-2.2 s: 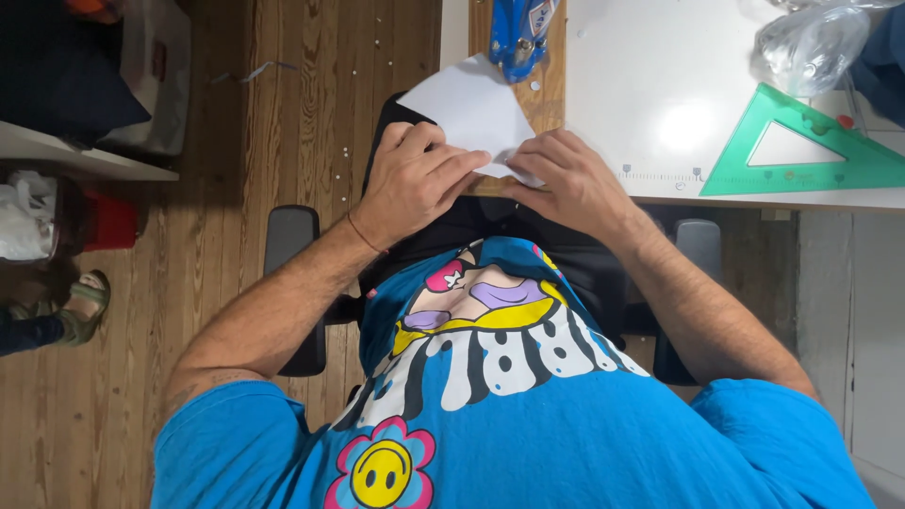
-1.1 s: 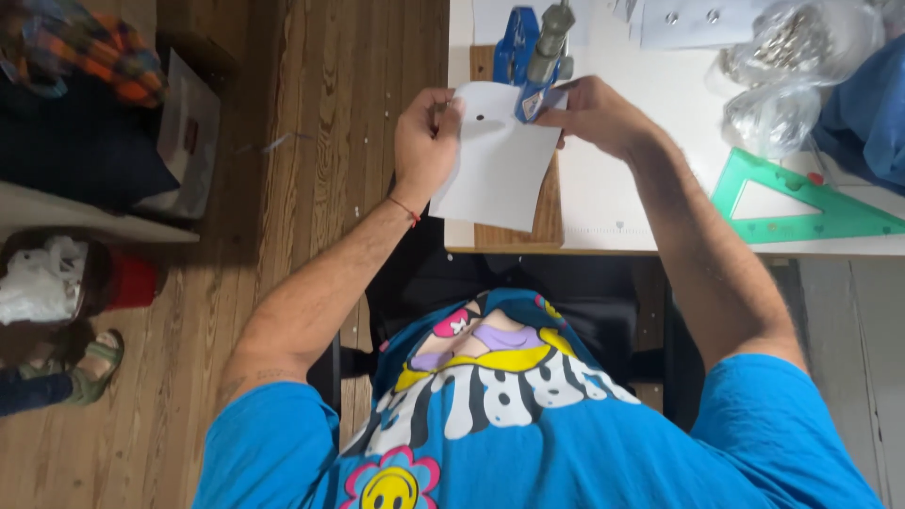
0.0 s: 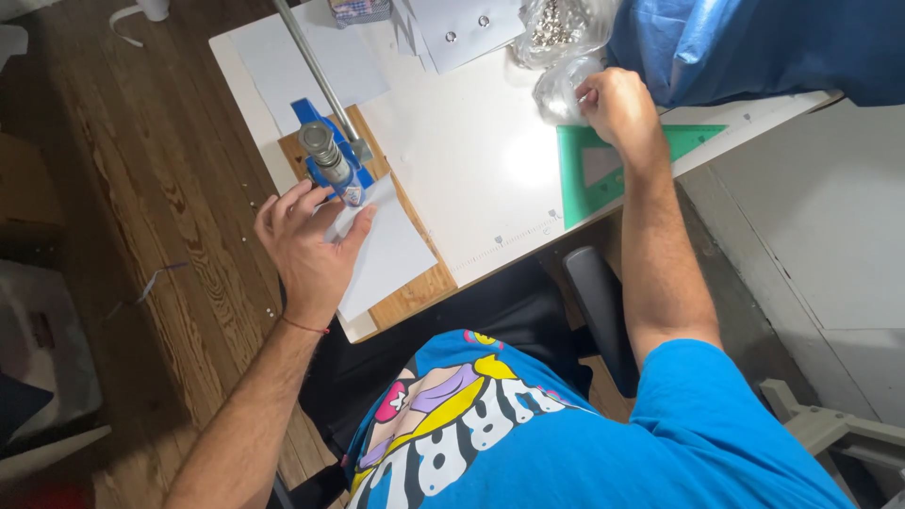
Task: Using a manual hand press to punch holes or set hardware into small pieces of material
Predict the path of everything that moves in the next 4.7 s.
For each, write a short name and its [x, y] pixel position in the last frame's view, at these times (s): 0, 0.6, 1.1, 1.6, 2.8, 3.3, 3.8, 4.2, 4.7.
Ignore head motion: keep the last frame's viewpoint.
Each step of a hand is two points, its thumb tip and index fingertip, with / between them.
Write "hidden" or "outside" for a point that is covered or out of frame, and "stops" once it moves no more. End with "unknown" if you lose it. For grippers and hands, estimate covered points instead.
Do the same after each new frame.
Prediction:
white square sheet: [379, 252] [378, 255] [366, 258] [364, 249] stops
metal press lever with blue grip: [308, 59] [308, 59] [308, 59] hidden hidden hidden [269, 181] [284, 228] [340, 107]
left hand: [370, 208]/[347, 210] [366, 207]/[347, 206] [367, 208]/[341, 198] [372, 208]/[341, 194] [362, 209]/[342, 199] [364, 209]/[342, 193] [367, 209]/[349, 201] [362, 204]/[343, 198] [370, 227]/[325, 185]
right hand: [599, 97]/[581, 99] [608, 80]/[602, 71] [358, 212]/[359, 204] [367, 200]/[363, 190] [358, 205]/[352, 195] unknown

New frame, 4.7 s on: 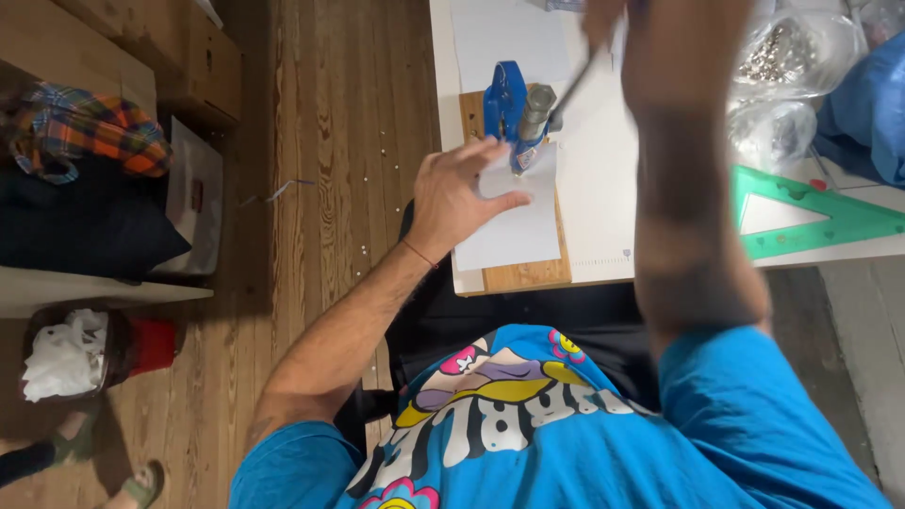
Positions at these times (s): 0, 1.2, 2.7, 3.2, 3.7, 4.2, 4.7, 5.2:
white square sheet: [509, 215] [534, 263] [510, 294] [515, 293] [515, 279] [515, 279] [521, 231] [529, 221]
metal press lever with blue grip: [577, 78] [548, 22] stops
small metal eyelet: [518, 175] [559, 279] [545, 304] [545, 300] [541, 291] [551, 279] [553, 217] [558, 214]
left hand: [526, 199]/[500, 149] [520, 243]/[533, 240] [521, 256]/[516, 216] [536, 247]/[526, 232] [522, 236]/[509, 245] [529, 235]/[520, 216] [517, 172]/[517, 165] [510, 186]/[506, 182]
right hand: [636, 14]/[654, 63] [760, 63]/[771, 63] [534, 268]/[533, 259] [538, 244]/[528, 247] [518, 259]/[518, 250] [530, 245]/[532, 225] [537, 183]/[543, 162] [544, 187]/[554, 164]

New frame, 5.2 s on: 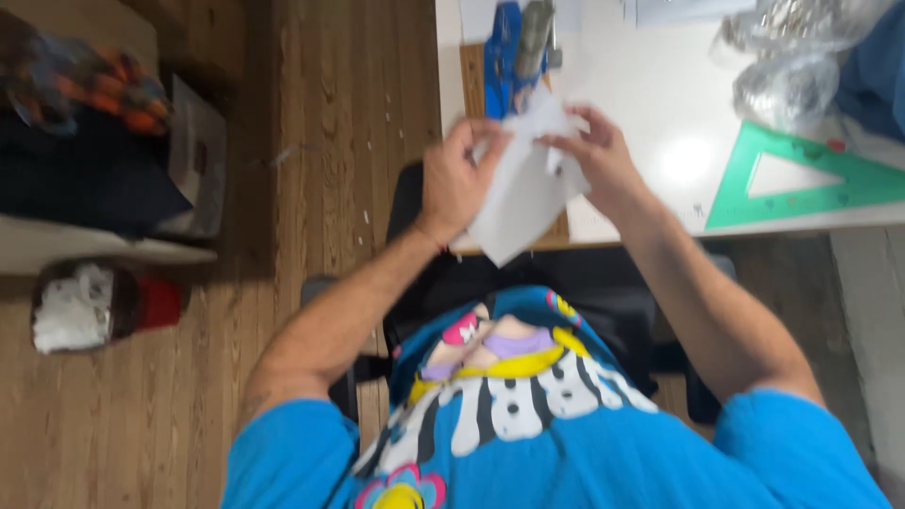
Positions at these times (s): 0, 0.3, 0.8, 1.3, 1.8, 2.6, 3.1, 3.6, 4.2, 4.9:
white square sheet: [526, 177] [515, 172] [525, 179] [522, 172] [525, 170] [521, 172] [521, 172] [516, 172] [504, 176] [507, 171]
small metal eyelet: [557, 170] [548, 152] [549, 151] [544, 149] [547, 146] [545, 150] [545, 148] [543, 146] hidden hidden
small metal washer: hidden hidden hidden hidden hidden [789, 100] [702, 178] [618, 179] hidden hidden
left hand: [507, 136]/[503, 132] [489, 124]/[492, 119] [527, 130]/[517, 111] [526, 134]/[506, 122] [526, 132]/[508, 124] [525, 135]/[505, 126] [526, 135]/[508, 124] [522, 132]/[507, 121] [523, 139]/[511, 117] [520, 141]/[511, 118]
right hand: [544, 142]/[556, 119] [530, 120]/[537, 106] [537, 118]/[550, 100] [791, 101]/[778, 91] [795, 82]/[790, 88] [793, 111]/[799, 79] [717, 155]/[716, 175] [787, 169]/[798, 170] [525, 124]/[523, 121] [522, 131]/[531, 115]

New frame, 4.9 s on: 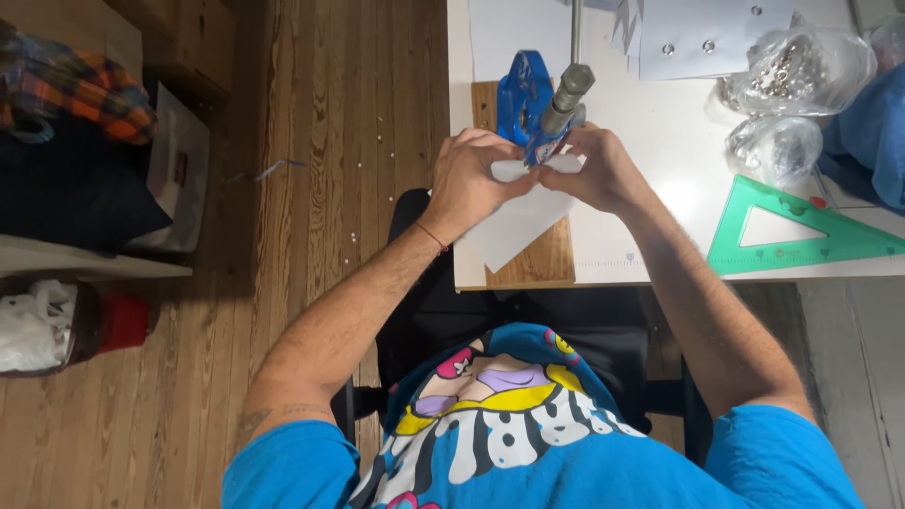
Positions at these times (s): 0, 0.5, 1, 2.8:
white square sheet: [519, 212] [521, 209] [521, 209] [506, 225]
metal press lever with blue grip: [577, 25] [600, 55] [634, 99] [567, 25]
small metal eyelet: hidden [550, 185] [550, 182] [546, 206]
left hand: [533, 184]/[524, 161] [536, 185]/[520, 157] [534, 180]/[518, 157] [494, 214]/[478, 209]

